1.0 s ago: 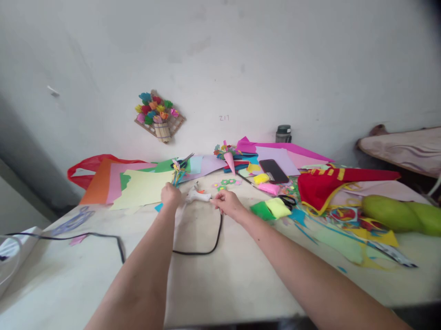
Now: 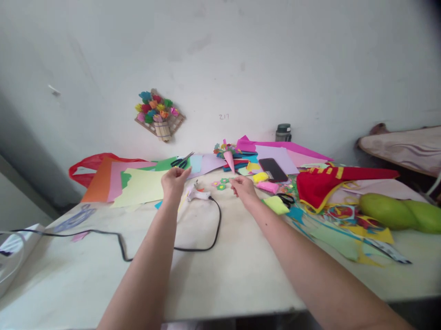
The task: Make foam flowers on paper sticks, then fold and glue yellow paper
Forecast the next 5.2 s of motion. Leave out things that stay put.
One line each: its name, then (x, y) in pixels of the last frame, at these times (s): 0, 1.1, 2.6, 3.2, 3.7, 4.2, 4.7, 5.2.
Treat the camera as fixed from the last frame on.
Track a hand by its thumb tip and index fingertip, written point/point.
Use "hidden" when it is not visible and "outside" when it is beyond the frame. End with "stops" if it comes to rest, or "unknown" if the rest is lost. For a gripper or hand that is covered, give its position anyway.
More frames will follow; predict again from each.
yellow paper flower stick: hidden (185, 218) (167, 195) hidden hidden hidden hidden hidden
yellow paper flower stick: hidden hidden hidden hidden hidden hidden (187, 188) (205, 190)
right hand: (229, 179)/(232, 184) (205, 178)/(205, 182) (239, 166)/(243, 169) (225, 175)/(227, 178) (223, 177)/(224, 182) (217, 180)/(218, 184) (200, 187)/(202, 181) (202, 185)/(201, 191)

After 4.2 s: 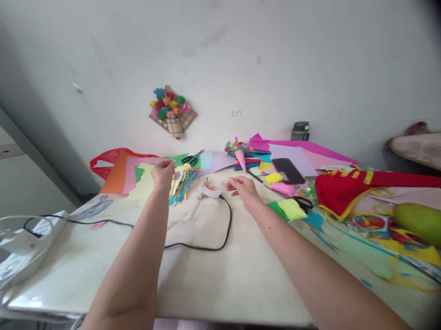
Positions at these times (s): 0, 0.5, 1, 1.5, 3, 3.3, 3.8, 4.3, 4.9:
yellow paper flower stick: hidden (199, 185) (216, 189) (205, 200) (214, 191) (201, 188) (211, 185) (210, 187) (175, 177)
left hand: (175, 162)/(174, 162) (210, 147)/(207, 149) (228, 149)/(224, 150) (203, 161)/(198, 157) (217, 195)/(212, 199) (204, 192)/(201, 195) (213, 190)/(210, 193) (211, 190)/(210, 192) (175, 184)/(171, 186)
right hand: (229, 178)/(229, 183) (212, 185)/(213, 179) (214, 183)/(212, 189) (217, 182)/(215, 186) (235, 173)/(236, 176) (252, 165)/(251, 167) (218, 187)/(217, 185) (239, 169)/(240, 175) (230, 179)/(232, 182)

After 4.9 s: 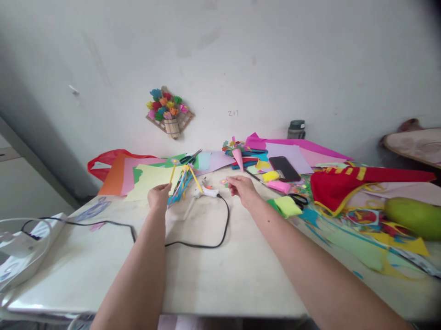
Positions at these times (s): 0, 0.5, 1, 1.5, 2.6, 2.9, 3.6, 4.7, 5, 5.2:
yellow paper stick with pink flower: (196, 180) (196, 180) (194, 177) (216, 172) (228, 180) (229, 178) (226, 182) hidden hidden hidden
left hand: (172, 184)/(169, 186) (172, 184)/(167, 186) (197, 180)/(193, 183) (210, 178)/(207, 181) (220, 185)/(218, 190) (218, 185)/(215, 189) (217, 188)/(214, 190) (168, 187)/(168, 187) (172, 191)/(168, 188) (177, 179)/(176, 182)
right hand: (226, 178)/(229, 181) (224, 177)/(226, 185) (222, 179)/(224, 186) (225, 178)/(225, 182) (239, 170)/(240, 173) (235, 172)/(239, 175) (241, 167)/(244, 168) (231, 175)/(233, 178) (225, 181)/(228, 180) (225, 179)/(226, 180)

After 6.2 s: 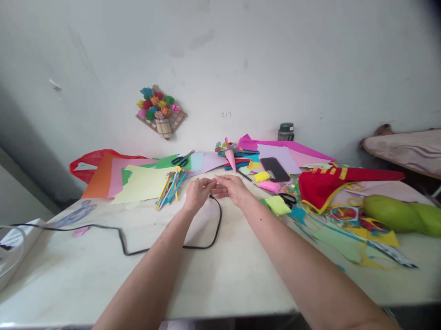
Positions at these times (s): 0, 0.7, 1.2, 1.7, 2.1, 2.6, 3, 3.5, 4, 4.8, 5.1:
small lump of yellow foam clay: hidden hidden hidden (226, 168) hidden hidden hidden hidden hidden (217, 181) (218, 178)
left hand: (214, 182)/(214, 186) (216, 178)/(217, 187) (206, 172)/(206, 176) (202, 173)/(202, 175) (212, 178)/(212, 182) (207, 175)/(209, 179) (206, 177)/(204, 181) (214, 180)/(213, 183) (213, 183)/(214, 180) (218, 181)/(225, 179) (214, 178)/(224, 182)
right hand: (215, 177)/(214, 180) (214, 182)/(213, 185) (213, 179)/(209, 175) (226, 168)/(230, 171) (243, 156)/(244, 166) (257, 150)/(257, 164) (258, 149)/(257, 164) (241, 156)/(244, 167) (210, 184)/(207, 180) (219, 177)/(220, 181) (217, 180)/(217, 184)

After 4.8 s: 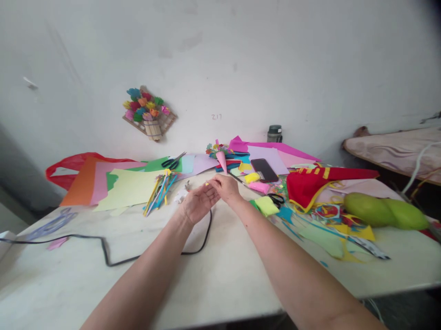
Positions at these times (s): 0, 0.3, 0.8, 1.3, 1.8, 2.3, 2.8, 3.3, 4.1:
left hand: (208, 184)/(214, 182) (204, 181)/(213, 185) (202, 180)/(213, 180) (197, 180)/(203, 181) (208, 182)/(210, 190) (246, 197)/(240, 195) (262, 211)/(251, 198) (259, 195)/(256, 201) (256, 190)/(252, 197)
right hand: (209, 180)/(210, 184) (207, 183)/(207, 186) (210, 177)/(207, 180) (206, 181)/(203, 182) (228, 162)/(230, 175) (250, 189)/(256, 191) (265, 196)/(265, 198) (261, 192)/(265, 193) (257, 188)/(260, 192)

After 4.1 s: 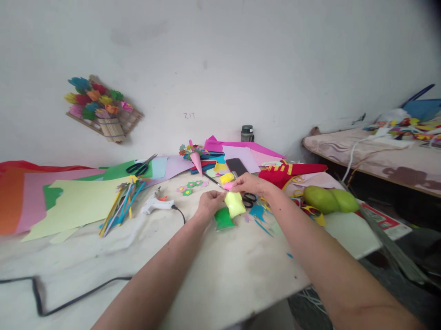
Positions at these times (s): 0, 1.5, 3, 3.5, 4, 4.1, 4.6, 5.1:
bag of pale yellow foam clay: (234, 204) (228, 192) (220, 195) (226, 185) (229, 182) (231, 181) (242, 171) (248, 184)
bag of green foam clay: (223, 219) (223, 219) (223, 219) (223, 219) (223, 218) (223, 214) (216, 188) (218, 183)
left hand: (229, 192)/(226, 199) (214, 182)/(216, 187) (213, 183)/(212, 190) (218, 189)/(215, 195) (226, 218)/(219, 208) (225, 212)/(221, 202) (214, 183)/(213, 184) (215, 180)/(213, 182)
right hand: (231, 191)/(234, 194) (229, 182)/(235, 184) (216, 183)/(218, 187) (228, 174)/(228, 177) (232, 171)/(231, 172) (235, 170)/(233, 171) (249, 164)/(250, 163) (249, 166)/(250, 166)

